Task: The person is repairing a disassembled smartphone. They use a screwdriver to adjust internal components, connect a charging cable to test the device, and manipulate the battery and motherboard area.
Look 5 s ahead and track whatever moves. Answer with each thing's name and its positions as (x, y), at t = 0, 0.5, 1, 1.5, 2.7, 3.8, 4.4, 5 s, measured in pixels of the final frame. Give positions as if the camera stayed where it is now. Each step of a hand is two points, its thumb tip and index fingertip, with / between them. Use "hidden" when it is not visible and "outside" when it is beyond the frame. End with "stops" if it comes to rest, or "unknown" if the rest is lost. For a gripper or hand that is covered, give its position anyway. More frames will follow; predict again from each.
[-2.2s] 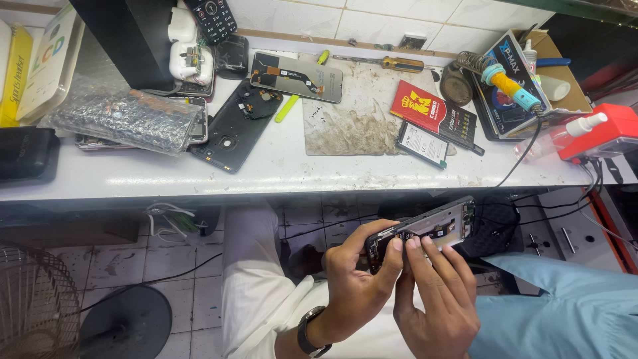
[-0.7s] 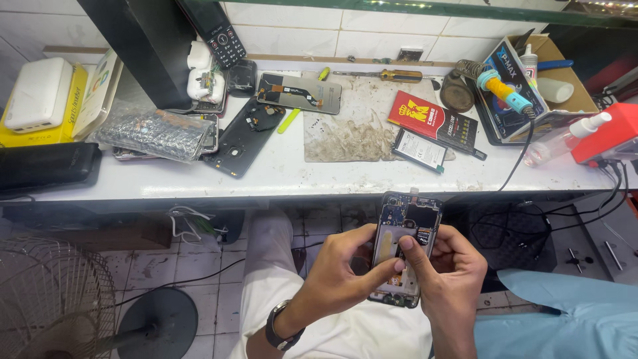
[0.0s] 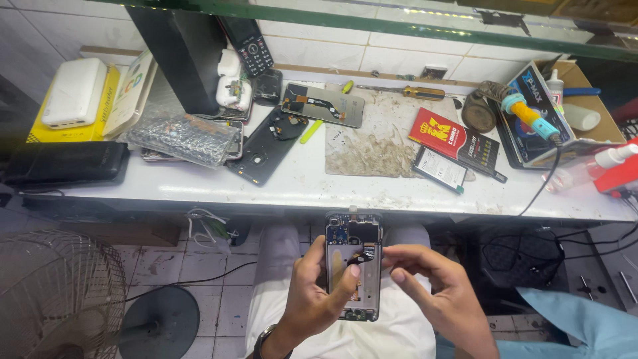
disassembled smartphone: (354, 266) (289, 261) (298, 245) (335, 235) (350, 218) (396, 241) (424, 254) (414, 257)
orange and black precision screwdriver: hidden hidden hidden hidden hidden outside (494, 266) (483, 261)
left hand: (359, 268)/(353, 253) (293, 259)/(291, 238) (300, 245)/(294, 226) (343, 238)/(333, 214) (362, 226)/(352, 208) (397, 247)/(392, 220) (432, 254)/(420, 234) (417, 260)/(411, 230)
right hand: (393, 276)/(388, 253) (479, 130)/(479, 111) (607, 140)/(609, 135) (603, 117)/(594, 100) (627, 109)/(637, 106) outside (518, 276)/(511, 265) (502, 266)/(491, 256)

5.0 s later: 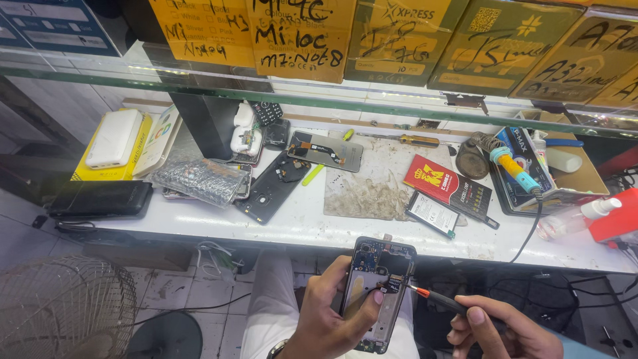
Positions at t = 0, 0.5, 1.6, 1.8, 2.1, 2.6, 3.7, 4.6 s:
disassembled smartphone: (377, 294) (375, 296) (352, 275) (345, 269) (350, 268) (354, 266) (357, 269) (359, 272)
orange and black precision screwdriver: (449, 302) (446, 305) (365, 204) (367, 187) stops
left hand: (378, 296)/(376, 269) (384, 293)/(375, 270) (360, 265)/(354, 251) (354, 259)/(347, 244) (358, 259)/(349, 245) (360, 261)/(351, 245) (363, 270)/(355, 254) (366, 274)/(358, 261)
right hand: (475, 309)/(465, 298) (471, 308)/(460, 302) (380, 228)/(376, 207) (381, 247)/(385, 233) (370, 257)/(370, 251) (374, 263)/(375, 252) (371, 270)/(379, 259) (366, 277)/(377, 265)

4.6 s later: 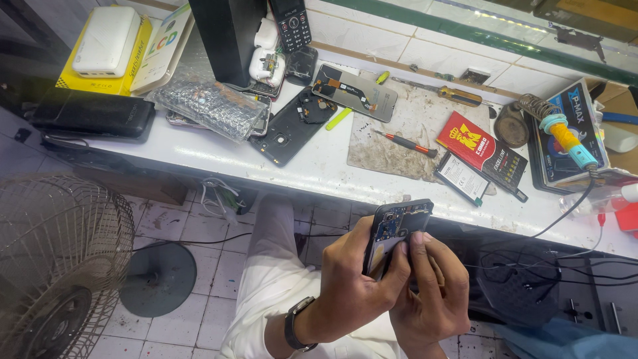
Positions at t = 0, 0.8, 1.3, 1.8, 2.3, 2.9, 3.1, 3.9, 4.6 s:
disassembled smartphone: (395, 241) (400, 240) (400, 247) (401, 253) (402, 258) (405, 260) (408, 261) (405, 262) (397, 258)
left hand: (406, 245)/(397, 230) (407, 248)/(402, 220) (409, 253)/(401, 227) (408, 259)/(402, 235) (410, 263)/(404, 235) (410, 266)/(407, 238) (411, 266)/(408, 239) (410, 268)/(410, 237) (410, 260)/(400, 241)
right hand: (398, 245)/(416, 235) (406, 255)/(420, 237) (423, 252)/(433, 240) (424, 255)/(427, 233) (428, 258)/(432, 238) (427, 261)/(430, 243) (425, 258)/(423, 241) (427, 265)/(420, 241) (417, 262)/(421, 238)

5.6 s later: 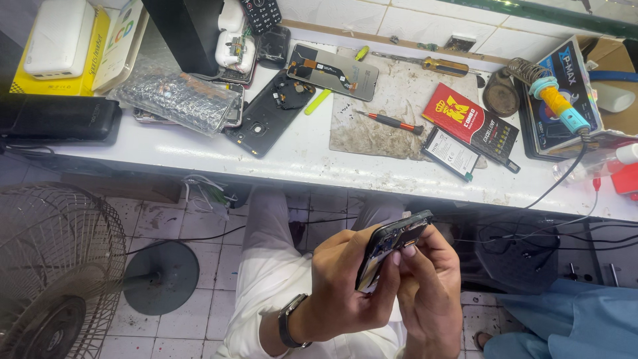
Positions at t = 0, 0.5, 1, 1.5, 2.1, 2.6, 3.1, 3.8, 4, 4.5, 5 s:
disassembled smartphone: (391, 249) (390, 248) (390, 247) (389, 250) (391, 254) (392, 258) (393, 261) (399, 261) (397, 259) (383, 248) (367, 235)
left hand: (394, 254)/(393, 227) (394, 252)/(389, 229) (398, 250)/(391, 228) (401, 255)/(389, 230) (403, 261)/(394, 236) (403, 264)/(395, 242) (403, 267)/(399, 242) (404, 269)/(400, 246) (405, 267)/(399, 240) (394, 248)/(384, 229) (379, 222)/(372, 205)
right hand: (409, 245)/(402, 231) (408, 245)/(401, 230) (409, 244)/(403, 227) (408, 247)/(420, 221) (409, 248)/(419, 249) (402, 264)/(416, 255) (405, 269)/(414, 260) (407, 266)/(423, 259) (415, 261)/(425, 254) (412, 255)/(404, 239) (396, 246)/(399, 214)

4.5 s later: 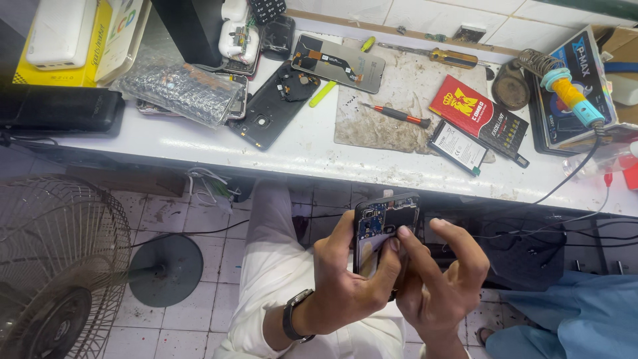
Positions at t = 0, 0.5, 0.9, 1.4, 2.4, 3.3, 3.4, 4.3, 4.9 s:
disassembled smartphone: (385, 243) (369, 231) (353, 232) (353, 236) (381, 181) (402, 202) (400, 204) (407, 214) (423, 214)
white-labelled phone battery: (459, 147) (459, 147) (459, 147) (459, 147) (502, 135) (411, 211) (410, 211) (413, 228) (424, 227)
left hand: (396, 243)/(386, 224) (381, 217)/(374, 201) (366, 208)/(363, 194) (369, 214)/(365, 200) (353, 151)/(367, 145) (382, 176)/(387, 180) (382, 178)/(386, 185) (397, 209)/(401, 175) (409, 224)/(413, 174)
right hand: (414, 250)/(406, 235) (398, 242)/(402, 210) (380, 253)/(382, 230) (380, 257)/(386, 233) (508, 151)/(516, 139) (410, 236)/(398, 223) (404, 239)/(398, 221) (426, 248)/(424, 211) (440, 243)/(440, 222)

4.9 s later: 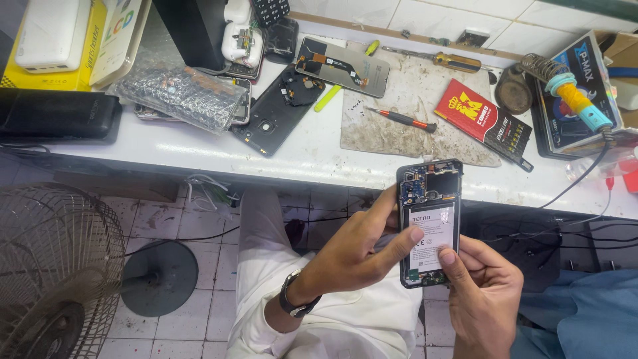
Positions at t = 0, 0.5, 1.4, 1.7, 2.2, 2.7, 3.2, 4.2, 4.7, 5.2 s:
disassembled smartphone: (430, 223) (434, 237) (443, 236) (429, 229) (387, 247) (403, 273) (419, 275) (421, 297) (406, 293) (405, 302)
white-labelled phone battery: (432, 237) (432, 254) (427, 247) (425, 245) (400, 245) (406, 280) hidden hidden hidden hidden
left hand: (418, 236)/(420, 184) (417, 257)/(419, 201) (420, 266)/(429, 200) (413, 247)/(413, 200) (364, 290)/(362, 231) (391, 269)/(390, 241) (390, 287)/(399, 254) (396, 308)/(404, 280) (386, 286)/(388, 275) (387, 301)/(389, 290)
right hand: (446, 252)/(446, 230) (448, 245)/(460, 203) (437, 246)/(444, 231) (440, 246)/(444, 198) (443, 237)/(445, 217) (427, 272)/(445, 237) (404, 290)/(468, 261) (402, 306)/(434, 269) (395, 301)/(414, 285) (398, 315)/(415, 294)

